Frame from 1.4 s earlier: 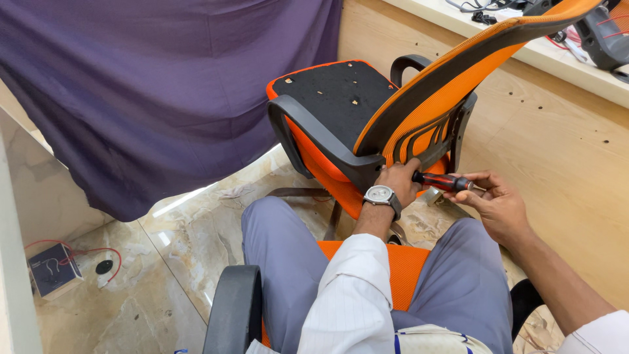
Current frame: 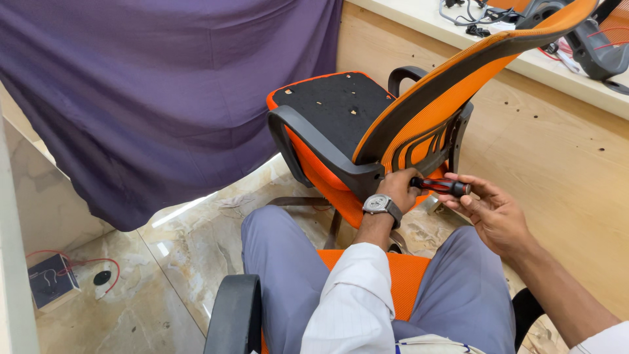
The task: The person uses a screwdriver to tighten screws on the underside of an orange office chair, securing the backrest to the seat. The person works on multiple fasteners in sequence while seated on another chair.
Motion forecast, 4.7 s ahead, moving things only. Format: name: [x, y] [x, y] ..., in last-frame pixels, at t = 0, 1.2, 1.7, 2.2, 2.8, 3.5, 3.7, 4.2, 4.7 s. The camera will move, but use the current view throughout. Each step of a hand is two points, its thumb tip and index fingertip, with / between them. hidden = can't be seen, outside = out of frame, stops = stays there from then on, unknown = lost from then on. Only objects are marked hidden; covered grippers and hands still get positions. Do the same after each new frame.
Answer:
left hand: [419, 189]/[420, 177] [416, 193]/[415, 178] [423, 193]/[418, 178] [425, 193]/[419, 176] [423, 192]/[422, 180] [429, 197]/[422, 177] [430, 194]/[424, 181] [438, 198]/[424, 174] [428, 198]/[418, 174]

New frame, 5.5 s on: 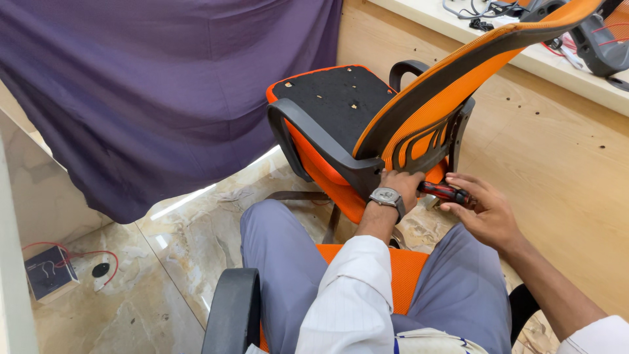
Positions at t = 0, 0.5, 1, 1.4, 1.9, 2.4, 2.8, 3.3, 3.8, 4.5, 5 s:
red and black screwdriver: [436, 191] [437, 193] [438, 188] [436, 193] [429, 213] [440, 191] [441, 190] [443, 189] stops
left hand: [422, 194]/[421, 182] [414, 193]/[424, 182] [422, 190]/[421, 181] [418, 197]/[420, 185] [409, 208]/[418, 201] [418, 193]/[423, 185] [426, 192]/[424, 183] [428, 192]/[425, 185] [427, 191]/[424, 175] [424, 193]/[423, 185] [427, 190]/[426, 178]
right hand: [449, 206]/[451, 180] [449, 205]/[450, 187] [453, 201]/[446, 183] [452, 196]/[445, 191] [434, 231]/[432, 207] [453, 205]/[451, 186] [454, 203]/[451, 180] [463, 202]/[460, 180] [458, 202]/[459, 180] [457, 203]/[454, 182] [466, 196]/[463, 177]

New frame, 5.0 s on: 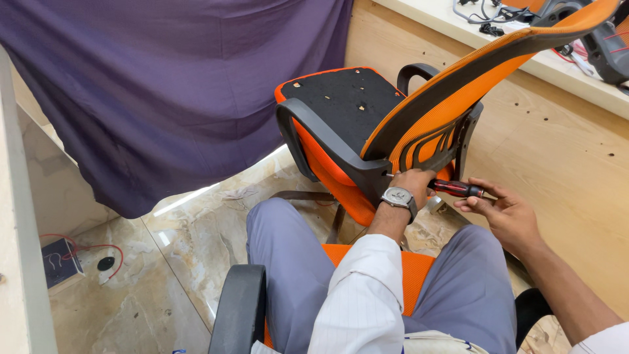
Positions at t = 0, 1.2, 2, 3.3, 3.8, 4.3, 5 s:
left hand: [433, 193]/[433, 180] [435, 193]/[430, 187] [430, 193]/[431, 177] [427, 193]/[428, 182] [428, 193]/[425, 181] [424, 193]/[427, 180] [419, 191]/[424, 181]
right hand: [473, 199]/[470, 180] [463, 195]/[460, 191] [462, 203]/[463, 187] [459, 201]/[460, 190] [460, 212]/[456, 187] [466, 208]/[459, 188] [465, 196]/[461, 189]

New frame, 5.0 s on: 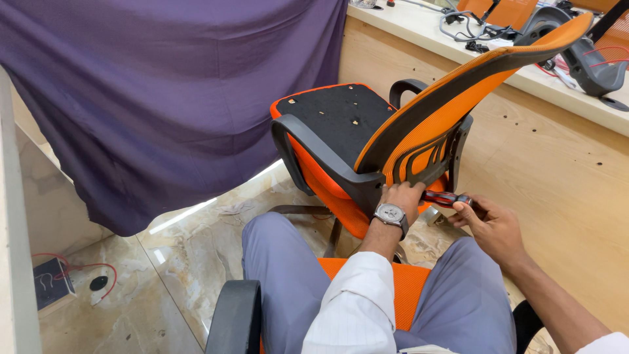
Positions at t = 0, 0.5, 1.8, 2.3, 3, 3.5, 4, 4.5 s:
left hand: [414, 201]/[419, 191] [415, 203]/[421, 192] [420, 201]/[411, 193] [423, 199]/[419, 188] [432, 202]/[424, 187] [415, 204]/[422, 192] [425, 205]/[423, 194] [419, 203]/[422, 193]
right hand: [459, 205]/[455, 198] [461, 208]/[458, 194] [459, 214]/[453, 193] [460, 208]/[455, 185] [456, 193]/[452, 182] [447, 212]/[442, 193] [450, 211]/[439, 199] [435, 215]/[439, 193]

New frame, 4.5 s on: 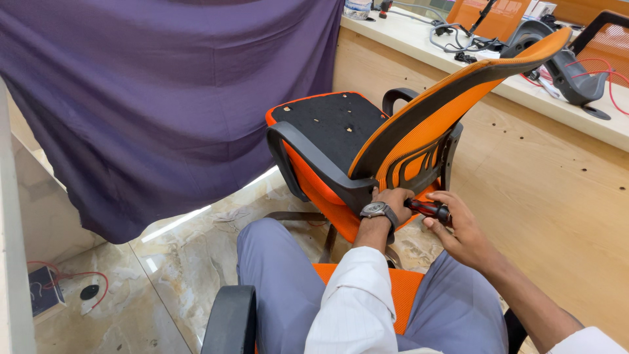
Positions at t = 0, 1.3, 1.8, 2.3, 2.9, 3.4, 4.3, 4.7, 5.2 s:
right hand: [428, 220]/[432, 198] [437, 218]/[436, 204] [435, 217]/[436, 201] [436, 217]/[436, 196] [451, 217]/[441, 197] [453, 215]/[444, 198] [454, 203]/[448, 196] [452, 206]/[446, 201] [448, 211]/[447, 197]

